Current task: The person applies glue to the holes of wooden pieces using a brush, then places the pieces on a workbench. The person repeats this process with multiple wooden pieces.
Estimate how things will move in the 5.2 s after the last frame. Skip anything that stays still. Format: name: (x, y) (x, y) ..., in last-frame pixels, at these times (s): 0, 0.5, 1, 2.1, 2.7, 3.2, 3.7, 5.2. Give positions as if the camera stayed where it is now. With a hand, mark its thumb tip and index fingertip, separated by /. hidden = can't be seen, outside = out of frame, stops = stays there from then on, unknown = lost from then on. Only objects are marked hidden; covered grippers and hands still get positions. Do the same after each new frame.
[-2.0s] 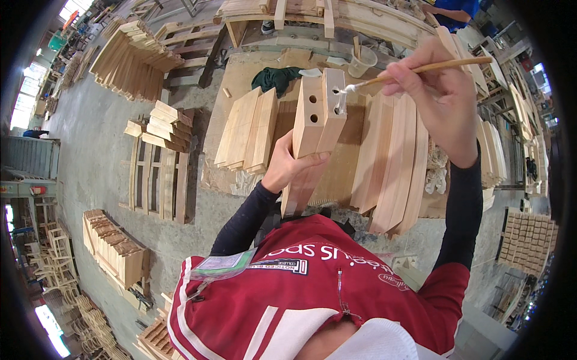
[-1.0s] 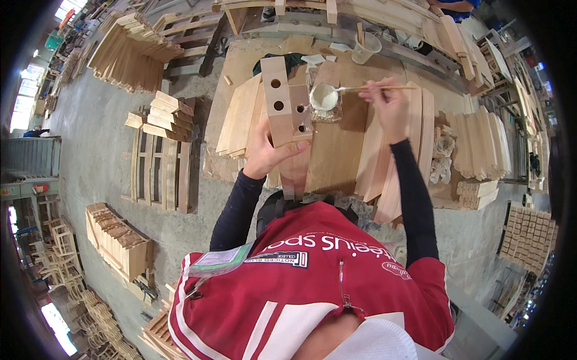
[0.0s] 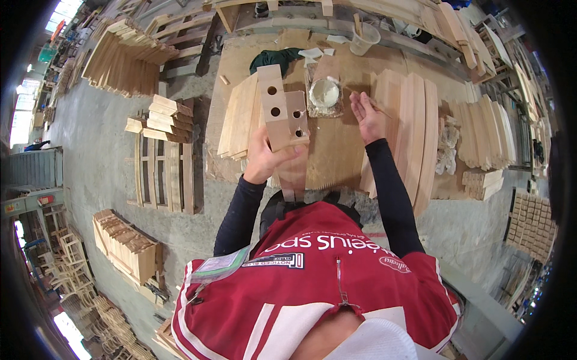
thin wooden glue brush: (362, 99) (356, 71) (356, 101) (383, 69) (380, 65) (353, 27) (373, 56) (382, 76)
pair of drilled wooden pieces: (287, 137) (301, 138) (300, 141) (297, 141) (300, 139) (297, 137) (221, 115) outside
left hand: (300, 152)/(294, 122) (315, 152)/(311, 121) (317, 155)/(309, 121) (320, 151)/(308, 117) (326, 143)/(312, 110) (325, 141)/(310, 109) (222, 75)/(238, 66) outside
right hand: (365, 94)/(361, 96) (373, 67)/(369, 70) (372, 96)/(375, 99) (399, 60)/(396, 62) (343, 79)/(351, 80) (319, 46)/(331, 43) (371, 55)/(357, 60) (379, 65)/(374, 66)

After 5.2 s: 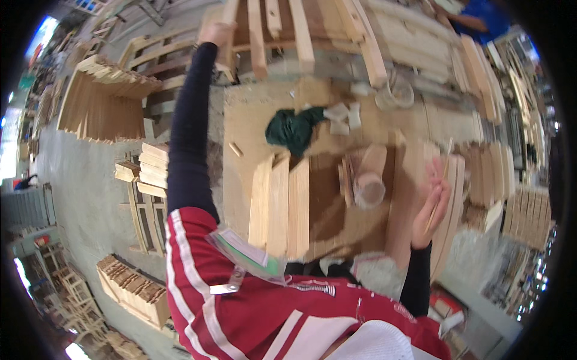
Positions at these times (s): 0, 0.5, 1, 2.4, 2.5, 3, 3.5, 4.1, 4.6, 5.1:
thin wooden glue brush: (438, 198) (444, 231) (435, 223) (416, 228) (412, 211) (386, 190) (387, 186) (422, 209) (418, 227) (415, 255)
pair of drilled wooden pieces: (221, 34) (304, 64) (304, 64) (304, 64) (304, 64) (304, 64) hidden hidden hidden hidden
pair of drilled wooden pieces: (287, 205) (287, 205) (287, 205) (339, 247) (325, 244) (323, 256) (324, 251) (336, 249) (342, 252) (345, 255)
left hand: (237, 24)/(231, 29) (238, 61)/(238, 53) (282, 206)/(249, 200) (354, 272)/(358, 247) (338, 267)/(343, 240) (342, 282)/(342, 253) (340, 274)/(338, 249) (343, 272)/(344, 250) (350, 276)/(349, 253) (352, 279)/(351, 255)
right hand: (440, 187)/(431, 179) (438, 222)/(449, 214) (417, 220)/(427, 207) (411, 242)/(409, 212) (420, 210)/(407, 196) (381, 189)/(378, 187) (390, 184)/(386, 182) (432, 209)/(424, 208) (426, 227)/(423, 225) (426, 254)/(424, 252)

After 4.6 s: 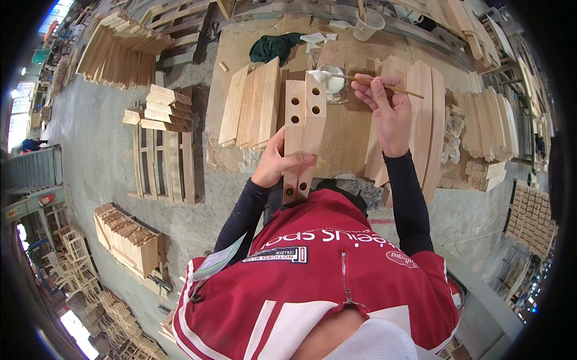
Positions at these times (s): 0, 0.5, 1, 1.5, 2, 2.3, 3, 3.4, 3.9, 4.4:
thin wooden glue brush: (368, 82) (373, 115) (373, 110) (383, 79) (385, 94) (384, 86) (376, 60) (385, 52) (354, 89) (366, 87)
pair of drilled wooden pieces: (302, 138) (306, 142) (309, 145) (313, 146) (310, 144) (309, 143) (311, 142) (291, 134) (281, 136) (284, 133)
left hand: (306, 157)/(308, 136) (310, 161)/(311, 139) (312, 165)/(313, 141) (318, 170)/(314, 136) (319, 160)/(311, 127) (318, 158)/(310, 126) (319, 158)/(311, 124) (301, 148)/(299, 119) (291, 147)/(286, 117) (295, 148)/(292, 117)
right hand: (377, 80)/(374, 81) (385, 110)/(385, 115) (387, 105)/(386, 109) (397, 78)/(394, 81) (363, 99)/(369, 100) (358, 91)/(366, 91) (351, 67)/(363, 67) (378, 48)/(382, 53) (351, 84)/(353, 89) (367, 82)/(363, 82)

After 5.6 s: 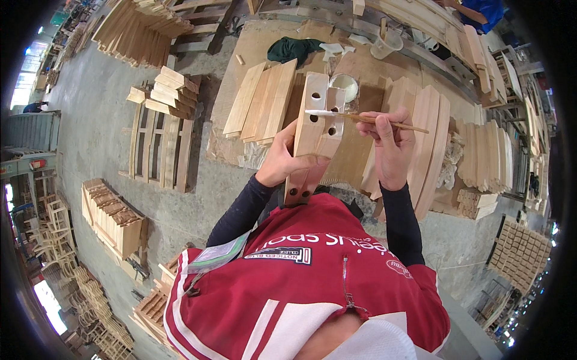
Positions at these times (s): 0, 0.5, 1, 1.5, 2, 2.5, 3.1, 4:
thin wooden glue brush: (368, 119) (368, 114) (369, 131) (372, 102) (399, 91) (381, 78) (394, 60) (359, 99)
pair of drilled wooden pieces: (314, 144) (315, 147) (315, 146) (318, 149) (317, 143) (322, 140) (320, 139) (301, 136)
left hand: (319, 158)/(318, 125) (322, 166)/(318, 125) (322, 165)/(318, 126) (326, 170)/(320, 125) (326, 161)/(320, 121) (332, 155)/(325, 117) (332, 154)/(323, 118) (318, 149)/(304, 115)
right hand: (381, 118)/(383, 120) (383, 112)/(383, 119) (385, 122)/(386, 130) (387, 99)/(386, 107) (408, 84)/(407, 89) (352, 89)/(363, 88) (363, 67)/(371, 68) (349, 101)/(350, 87)

